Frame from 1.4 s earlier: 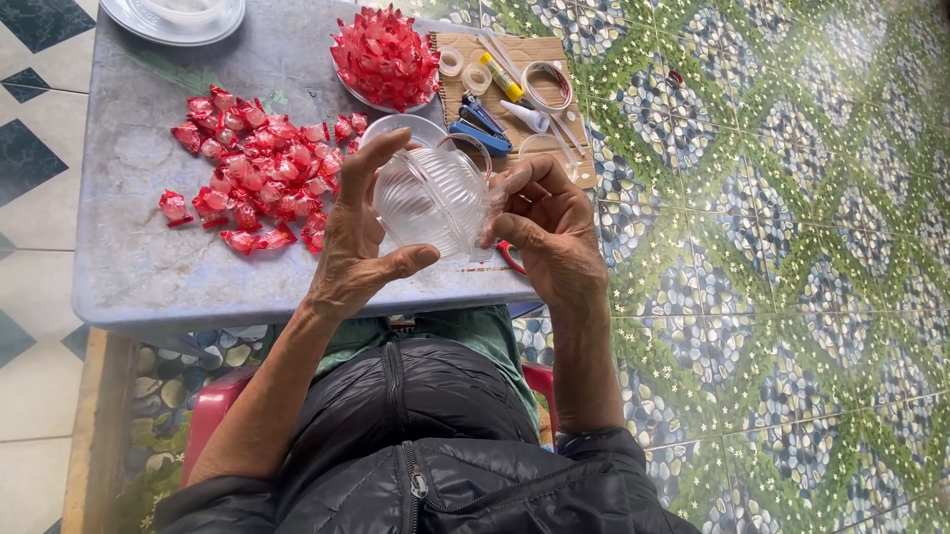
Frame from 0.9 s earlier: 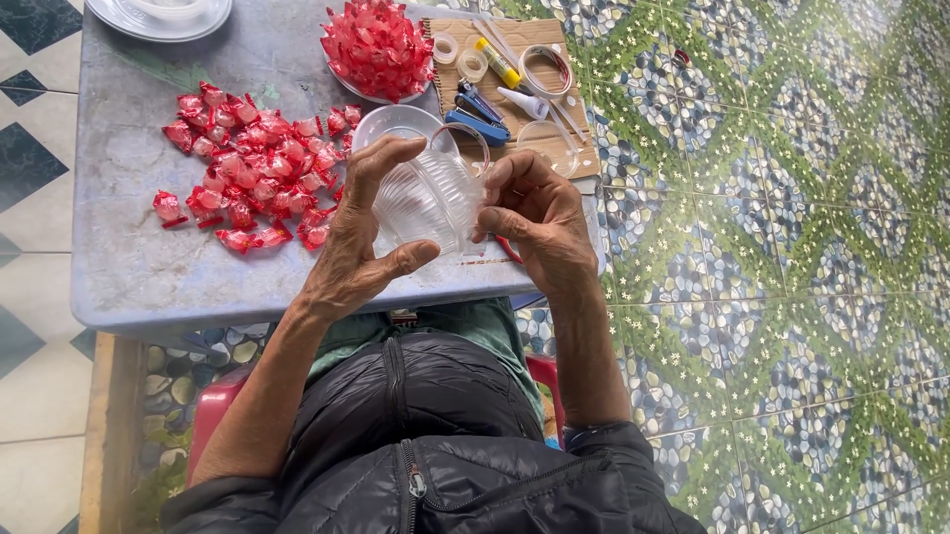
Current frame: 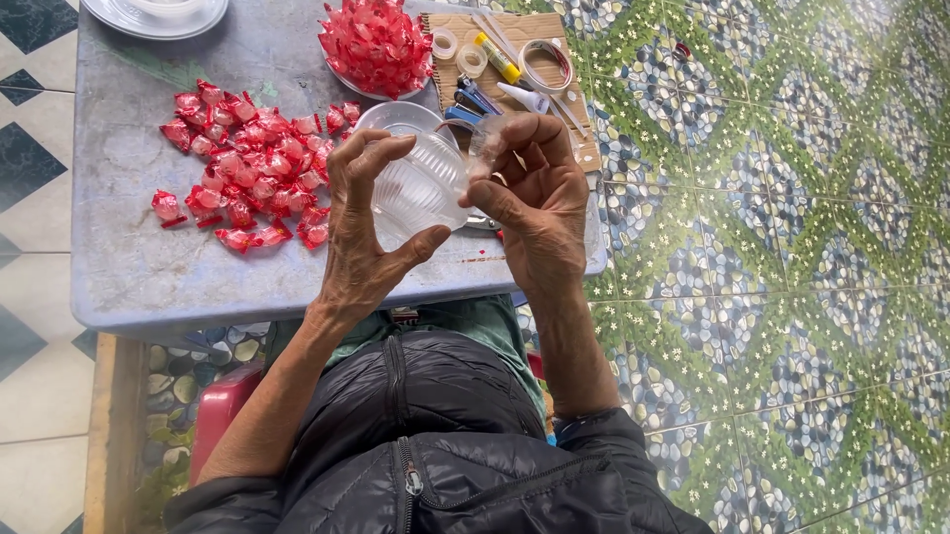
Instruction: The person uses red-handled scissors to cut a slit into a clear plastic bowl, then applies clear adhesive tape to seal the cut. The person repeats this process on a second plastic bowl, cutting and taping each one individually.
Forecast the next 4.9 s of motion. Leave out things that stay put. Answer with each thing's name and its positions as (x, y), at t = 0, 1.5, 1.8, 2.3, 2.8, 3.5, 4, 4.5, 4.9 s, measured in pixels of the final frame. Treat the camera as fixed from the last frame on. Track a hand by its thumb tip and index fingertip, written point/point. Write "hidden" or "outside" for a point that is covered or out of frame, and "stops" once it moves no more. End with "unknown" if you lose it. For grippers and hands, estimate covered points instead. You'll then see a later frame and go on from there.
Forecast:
left hand: (450, 229)/(405, 137) (463, 228)/(415, 147) (461, 229)/(413, 145) (441, 209)/(374, 131) (418, 190)/(378, 132) (460, 226)/(394, 126) (451, 223)/(394, 139) (413, 187)/(385, 132) (415, 185)/(380, 144)
right hand: (471, 187)/(508, 136) (444, 173)/(490, 142) (448, 171)/(492, 140) (439, 172)/(480, 142) (440, 164)/(476, 139) (456, 160)/(493, 133) (456, 156)/(492, 131) (441, 171)/(474, 137) (424, 185)/(453, 149)

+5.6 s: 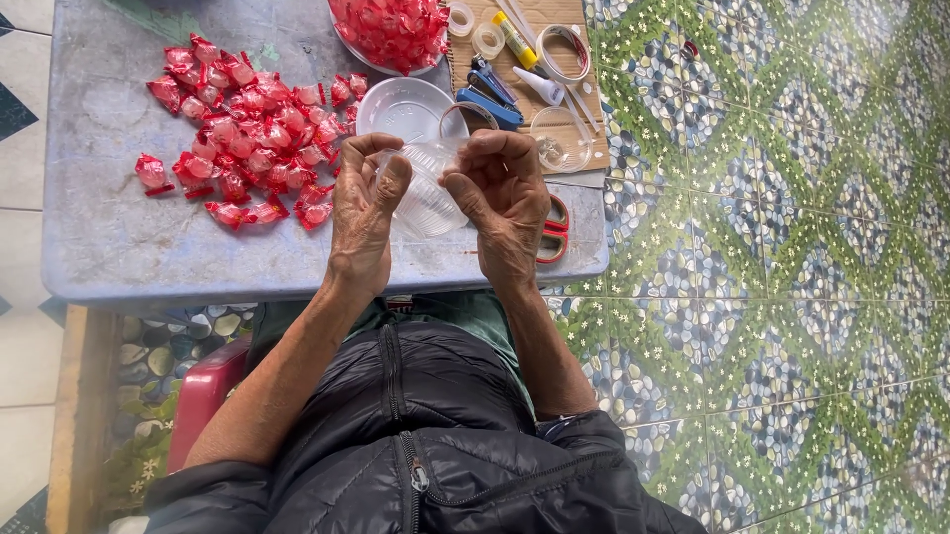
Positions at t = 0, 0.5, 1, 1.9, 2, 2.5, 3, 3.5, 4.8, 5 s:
left hand: (399, 155)/(391, 138) (408, 161)/(409, 145) (408, 160)/(416, 150) (398, 159)/(410, 141) (420, 171)/(417, 132) (409, 171)/(406, 162) (431, 193)/(400, 164) (431, 185)/(400, 165) (424, 180)/(407, 168) (424, 181)/(404, 166)
right hand: (448, 173)/(478, 143) (445, 175)/(470, 145) (450, 173)/(472, 144) (448, 171)/(482, 136) (458, 164)/(496, 129) (450, 174)/(484, 137) (439, 180)/(471, 143) (450, 162)/(482, 140) stops

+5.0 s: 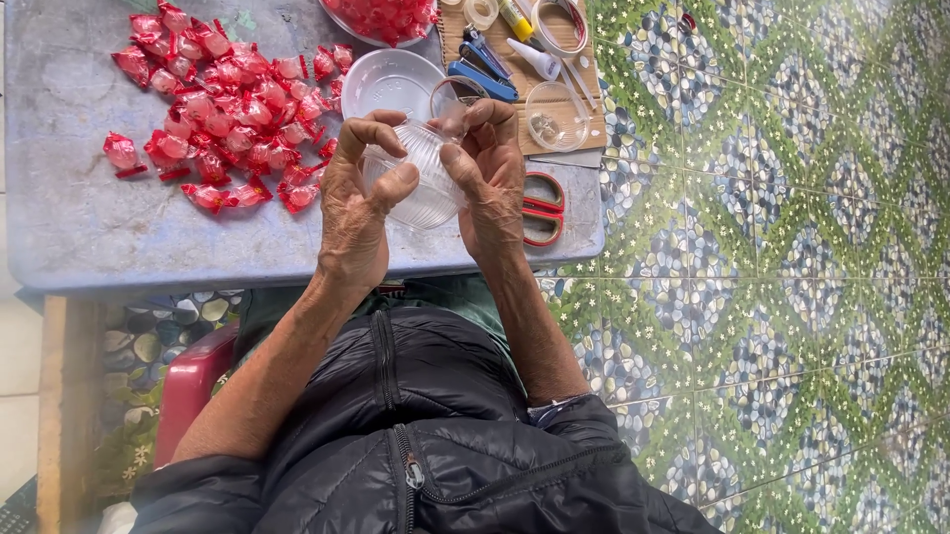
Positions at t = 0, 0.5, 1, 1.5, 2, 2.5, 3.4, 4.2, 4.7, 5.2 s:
clear ribbed plastic bowls joined rim to rim: (414, 175) (421, 181) (419, 181) (413, 179) (423, 193) (412, 179) (442, 207) (442, 220) (439, 225) (413, 190)
red-handled scissors: (531, 208) (531, 208) (531, 208) (531, 208) (531, 208) (531, 208) (592, 221) (651, 192) (631, 179) (562, 240)
left hand: (414, 163)/(393, 146) (448, 193)/(407, 136) (432, 185)/(395, 130) (416, 176)/(387, 120) (418, 186)/(398, 127) (411, 185)/(392, 125) (438, 226)/(433, 161) (462, 241)/(450, 174) (452, 238)/(447, 177) (412, 204)/(401, 139)
right hand: (448, 145)/(474, 115) (451, 157)/(484, 122) (514, 172)/(515, 138) (427, 248)/(436, 178) (432, 269)/(459, 176) (535, 147)/(531, 133) (552, 248)/(571, 219) (507, 198)/(548, 162) (501, 185)/(541, 157) (524, 279)/(548, 233)

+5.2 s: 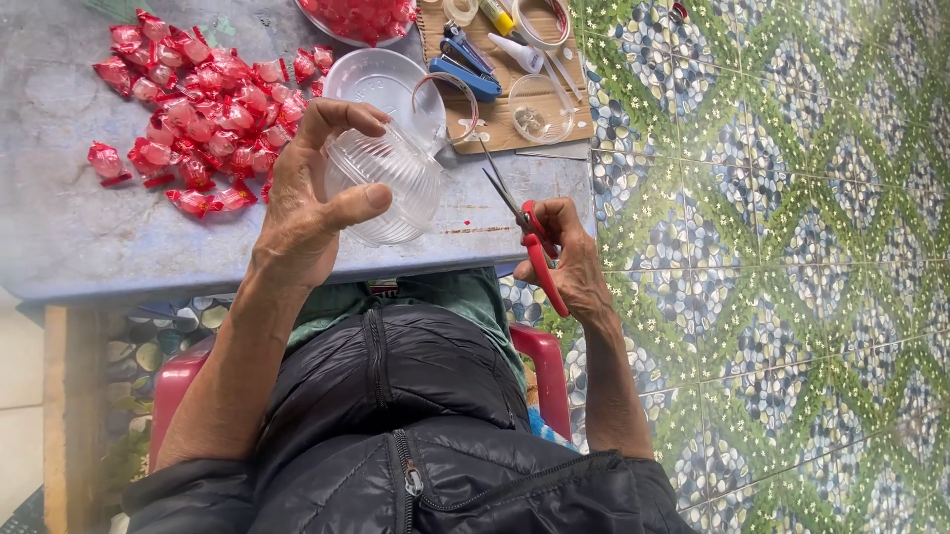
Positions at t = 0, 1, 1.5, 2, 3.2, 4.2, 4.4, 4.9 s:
red-handled scissors: (527, 225) (497, 226) (488, 230) (490, 234) (481, 243) (484, 251) (484, 251) (490, 240)
left hand: (381, 197)/(370, 133) (394, 203)/(379, 138) (396, 210)/(383, 141) (414, 218)/(401, 153) (397, 212)/(396, 153) (396, 211)/(407, 164) (397, 209)/(408, 163) (398, 200)/(397, 151)
right hand: (508, 271)/(532, 224) (479, 274)/(515, 217) (474, 281)/(506, 221) (475, 277)/(504, 240) (502, 299)/(477, 254) (500, 309)/(489, 264) (491, 305)/(487, 266) (493, 303)/(502, 237)

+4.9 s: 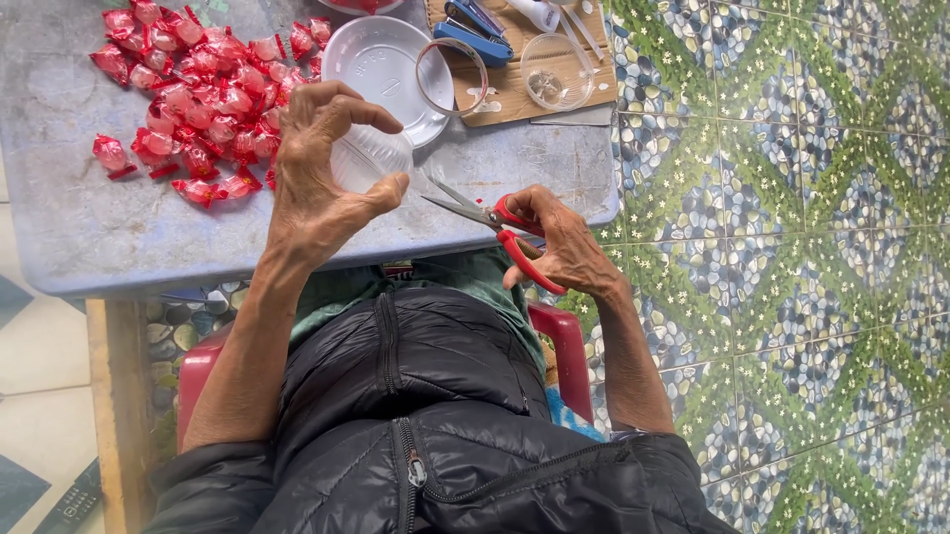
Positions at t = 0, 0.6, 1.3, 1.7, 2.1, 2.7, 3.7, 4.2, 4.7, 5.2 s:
clear ribbed plastic bowls joined rim to rim: (368, 157) (394, 186) (408, 197) (388, 180) (390, 181) (413, 184) (421, 194) (440, 173) (442, 178) (437, 191)
red-handled scissors: (496, 221) (513, 181) (525, 172) stops
left hand: (397, 182)/(392, 129) (380, 197)/(396, 139) (416, 213)/(424, 154) (378, 190)/(387, 133) (388, 195)/(395, 136) (421, 216)/(402, 104) (424, 230)/(411, 107) (449, 229)/(393, 96) (448, 264)/(407, 95) (455, 281)/(404, 98)
right hand: (504, 286)/(514, 215) (534, 189)/(529, 160) (468, 184)/(480, 177) (510, 128)/(517, 130) (490, 148)/(498, 147) (508, 160)/(516, 150) (464, 191)/(465, 151) (495, 199)/(497, 147) (492, 232)/(520, 158) (495, 249)/(510, 169)

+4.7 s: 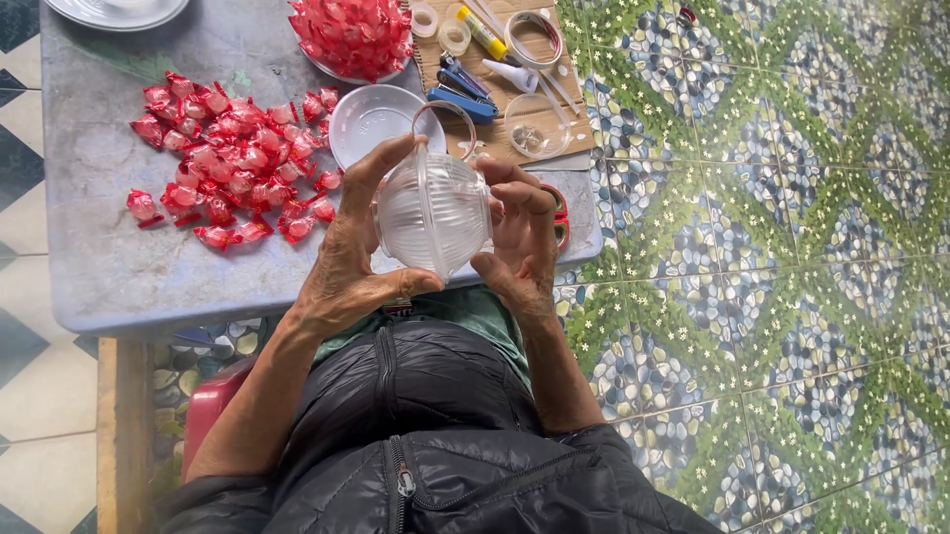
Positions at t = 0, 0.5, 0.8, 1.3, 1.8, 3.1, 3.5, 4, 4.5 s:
clear ribbed plastic bowls joined rim to rim: (432, 212) (428, 223) (434, 224) (436, 227) (437, 228) (427, 237) (433, 235) (437, 251) (437, 251)
left hand: (438, 285)/(402, 144) (445, 300)/(399, 147) (452, 306)/(414, 160) (455, 302)/(416, 170) (451, 311)/(412, 162) (434, 308)/(419, 166) (437, 307)/(424, 176) (404, 305)/(435, 182) (379, 253)/(453, 186)
right hand: (478, 258)/(500, 193) (480, 271)/(490, 203) (488, 256)/(490, 195) (492, 255)/(489, 209) (495, 255)/(492, 199) (481, 274)/(485, 223) (494, 265)/(506, 220) (491, 253)/(497, 223) (508, 253)/(510, 228)

